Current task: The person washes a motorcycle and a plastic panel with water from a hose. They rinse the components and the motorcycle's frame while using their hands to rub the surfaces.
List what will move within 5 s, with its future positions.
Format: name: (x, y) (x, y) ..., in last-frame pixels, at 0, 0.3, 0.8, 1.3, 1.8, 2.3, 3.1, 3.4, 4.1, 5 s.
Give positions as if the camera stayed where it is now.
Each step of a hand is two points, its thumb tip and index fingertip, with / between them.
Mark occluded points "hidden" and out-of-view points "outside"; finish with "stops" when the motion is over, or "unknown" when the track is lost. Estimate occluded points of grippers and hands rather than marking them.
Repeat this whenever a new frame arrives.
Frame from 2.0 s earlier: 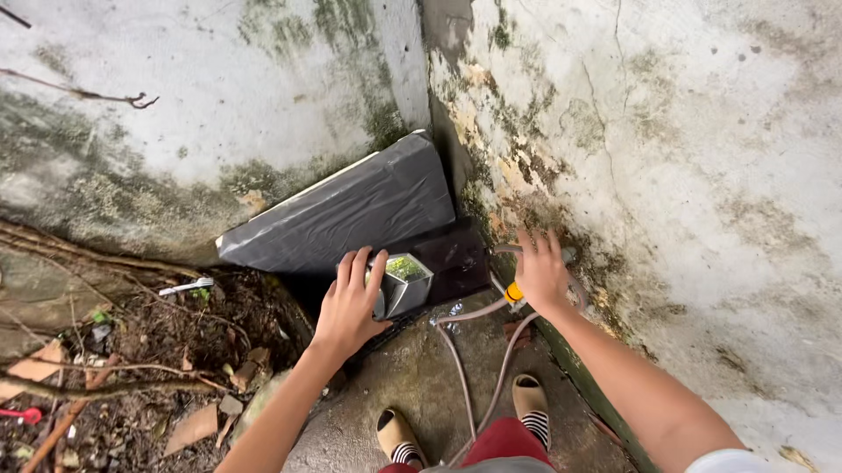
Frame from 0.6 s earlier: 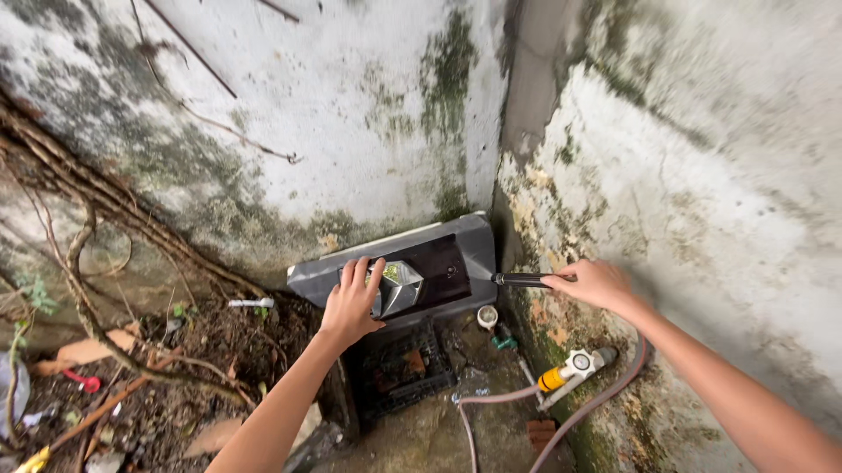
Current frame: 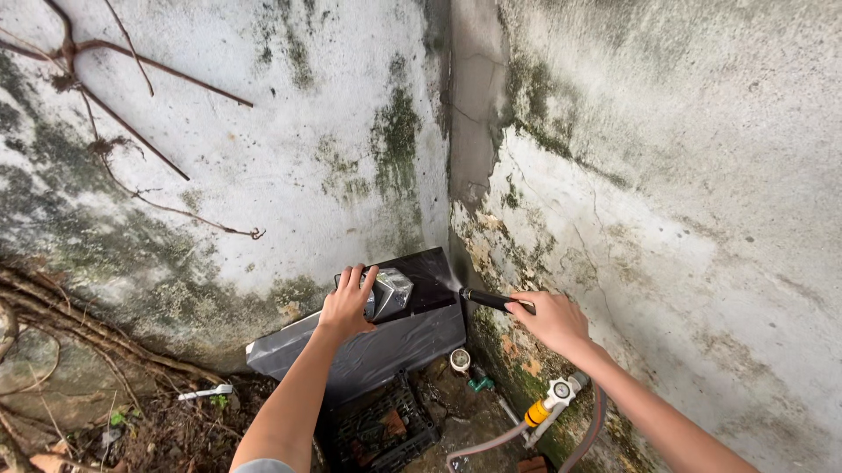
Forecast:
black plastic panel with silver Honda emblem: (397, 288) (396, 268) (392, 249) (397, 252) (397, 249) (388, 245) (387, 264) (396, 270) (404, 274) (404, 268)
hose with black spray nozzle: (497, 302) (486, 276) (465, 261) (438, 265) (413, 272) (421, 290) (491, 276) (497, 270) (470, 276) (437, 277)
left hand: (370, 334)/(373, 270) (373, 313)/(375, 252) (369, 291)/(375, 230) (371, 289)/(380, 231) (375, 297)/(379, 237) (377, 288)/(365, 228) (355, 302)/(371, 245) (360, 302)/(384, 252) (363, 307)/(395, 256) (370, 306)/(395, 252)
right hand: (513, 309)/(510, 303) (500, 280)/(504, 276) (476, 265)/(480, 261) (451, 270)/(454, 267) (427, 276)/(430, 271) (428, 293)/(435, 283) (508, 279)/(514, 275) (514, 272)/(519, 268) (491, 278)/(495, 271) (456, 282)/(458, 276)

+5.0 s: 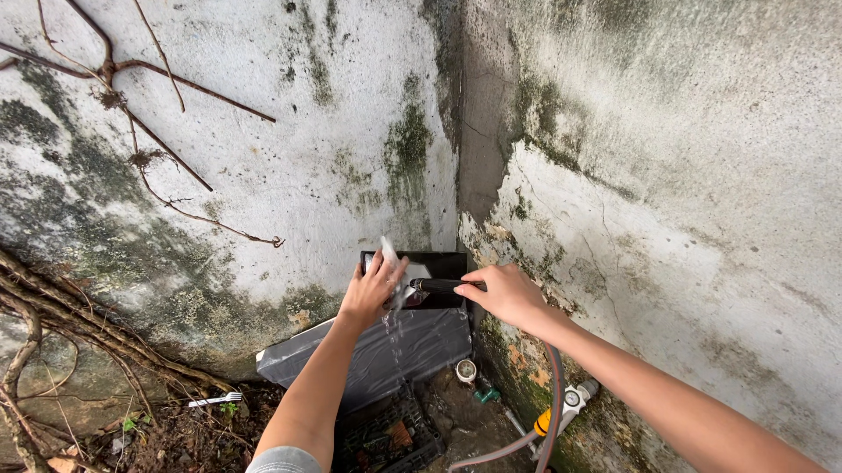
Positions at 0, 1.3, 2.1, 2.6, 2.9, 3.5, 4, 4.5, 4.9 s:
black plastic panel with silver Honda emblem: (413, 277) (398, 285) (400, 286) (403, 278) (403, 276) (399, 271) (392, 274) (378, 309) (379, 297)
hose with black spray nozzle: (447, 285) (498, 289) (514, 309) (502, 308) (492, 312) (472, 319) (484, 317) (511, 316) (505, 297)
left hand: (380, 314)/(405, 261) (369, 325)/(388, 266) (395, 334)/(370, 274) (400, 322)/(369, 270) (402, 320)/(370, 266) (396, 311)/(364, 262) (386, 317)/(363, 261) (341, 345)/(366, 286) (340, 325)/(376, 274)
right hand: (466, 291)/(467, 285) (514, 293)/(518, 289) (532, 313)/(535, 309) (524, 313)/(525, 306) (513, 318)/(514, 311) (492, 326)/(495, 317) (502, 324)/(504, 316) (533, 319)/(534, 309) (531, 302)/(527, 293)

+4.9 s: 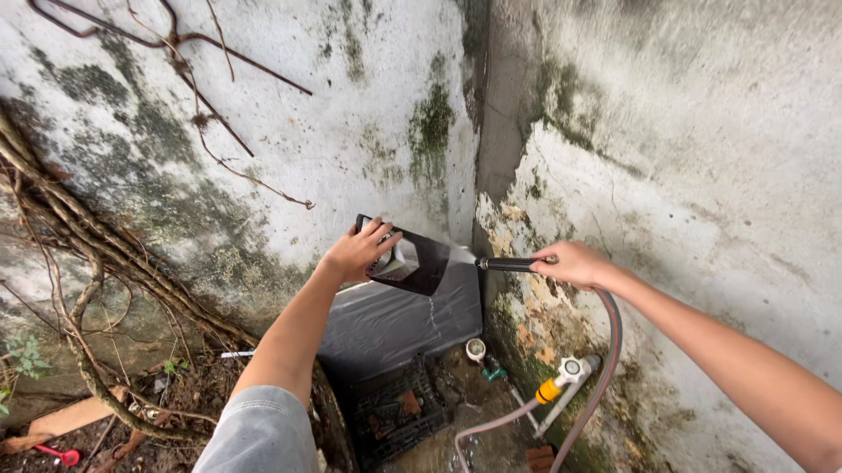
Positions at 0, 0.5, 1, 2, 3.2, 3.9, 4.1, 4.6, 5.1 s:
black plastic panel with silver Honda emblem: (399, 258) (387, 251) (390, 238) (387, 247) (405, 248) (396, 258) (397, 258) (388, 258) (401, 279)
hose with black spray nozzle: (514, 264) (481, 258) (452, 253) (475, 253) (500, 282) (475, 259) (466, 258) (449, 266) (440, 286)
left hand: (362, 281)/(397, 236) (356, 278)/(385, 230) (365, 267)/(388, 217) (360, 278)/(385, 228) (377, 279)/(401, 229) (370, 288)/(395, 238) (370, 288)/(392, 238) (361, 288)/(385, 237) (372, 308)/(401, 258)
right hand: (538, 268)/(535, 262) (504, 261)/(497, 255) (474, 255)/(469, 250) (489, 256)/(489, 251) (514, 287)/(512, 280) (492, 261)/(490, 255) (483, 261)/(481, 255) (467, 270)/(463, 262) (458, 291)/(453, 280)

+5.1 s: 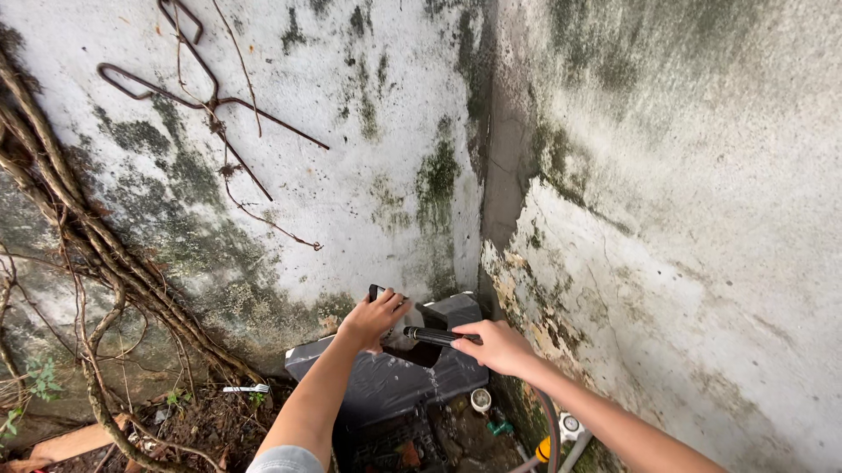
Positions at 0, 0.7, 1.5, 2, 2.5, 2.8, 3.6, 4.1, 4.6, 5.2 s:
black plastic panel with silver Honda emblem: (407, 327) (425, 303) (443, 285) (445, 291) (427, 293) (420, 294) (394, 313) (415, 318) (421, 307) (401, 319)
hose with black spray nozzle: (442, 338) (513, 327) (514, 323) (522, 321) (511, 324) (485, 332) (507, 327) (490, 325) (471, 325) (482, 328)
left hand: (376, 355)/(407, 307) (401, 334)/(423, 284) (438, 317)/(415, 269) (444, 321)/(415, 274) (426, 324)/(398, 278) (419, 323)/(393, 278) (386, 344)/(383, 292) (400, 347)/(412, 298) (408, 336)/(416, 288) (384, 349)/(398, 299)
right hand: (459, 344)/(455, 332) (527, 331)/(527, 324) (528, 332)/(527, 325) (540, 332)/(539, 325) (524, 333)/(524, 327) (501, 341)/(502, 333) (519, 336)/(520, 328) (509, 331)/(509, 324) (487, 329)/(487, 322) (500, 335)/(500, 329)

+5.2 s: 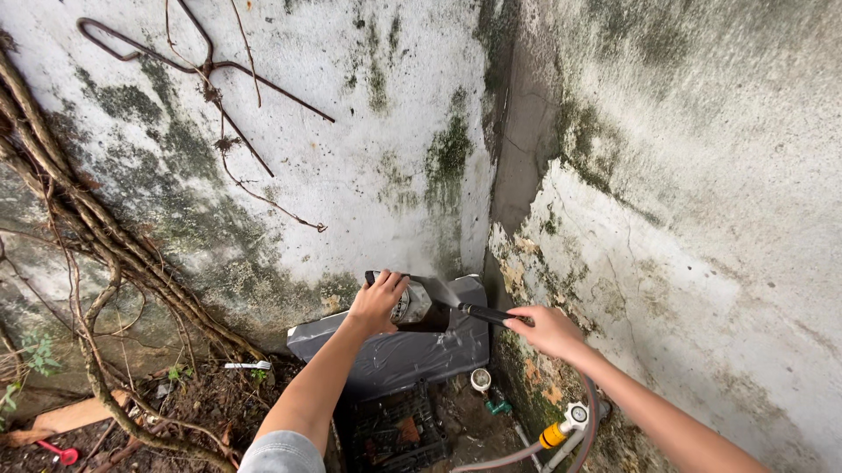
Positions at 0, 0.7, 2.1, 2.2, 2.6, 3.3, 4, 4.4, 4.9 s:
black plastic panel with silver Honda emblem: (408, 302) (407, 309) (409, 293) (410, 294) (413, 303) (422, 298) (445, 285) (443, 285) (423, 288)
hose with black spray nozzle: (493, 315) (514, 325) (521, 317) (524, 319) (522, 315) (522, 361) (495, 347) (502, 343) (516, 340)
left hand: (390, 332)/(406, 282) (372, 338)/(405, 298) (383, 327)/(402, 279) (380, 328)/(399, 280) (384, 337)/(399, 287) (397, 334)/(409, 282) (429, 323)/(427, 267) (427, 323)/(424, 268) (409, 326)/(403, 271)
right hand: (513, 324)/(512, 317) (530, 330)/(531, 323) (536, 326)/(536, 318) (539, 329)/(538, 319) (544, 328)/(542, 317) (538, 371)/(537, 361) (513, 360)/(510, 352) (519, 356)/(520, 345) (531, 354)/(531, 345)

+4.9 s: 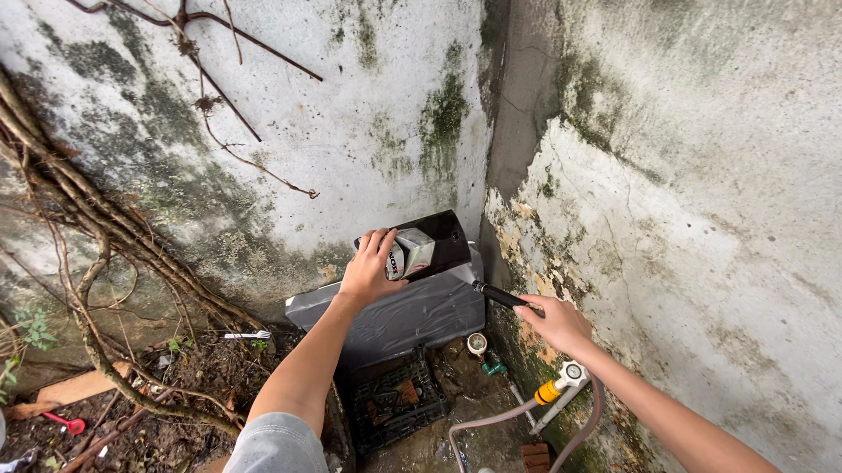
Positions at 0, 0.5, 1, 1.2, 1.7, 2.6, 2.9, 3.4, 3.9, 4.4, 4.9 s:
black plastic panel with silver Honda emblem: (414, 250) (399, 259) (414, 248) (420, 249) (404, 264) (370, 276) (375, 289) (392, 285) (409, 312) (409, 397) (413, 432)
hose with black spray nozzle: (507, 298) (503, 297) (470, 299) (465, 299) (473, 268) (481, 298) (474, 284) (494, 298) (542, 300) (514, 341) (520, 347)
left hand: (401, 288)/(394, 234) (385, 295)/(379, 242) (401, 286)/(394, 234) (408, 285)/(402, 234) (384, 290)/(404, 246) (352, 309)/(363, 260) (359, 323)/(370, 273) (376, 318)/(386, 267) (395, 348)/(399, 296) (413, 449)/(386, 394) outside/(384, 441)
right hand: (522, 310)/(522, 303) (519, 308)/(518, 301) (484, 309)/(485, 301) (479, 308)/(478, 299) (491, 271)/(494, 266) (492, 300)/(496, 292) (490, 289)/(492, 282) (511, 302)/(513, 295) (551, 304)/(560, 301) (520, 347)/(508, 338) (534, 351)/(524, 344)

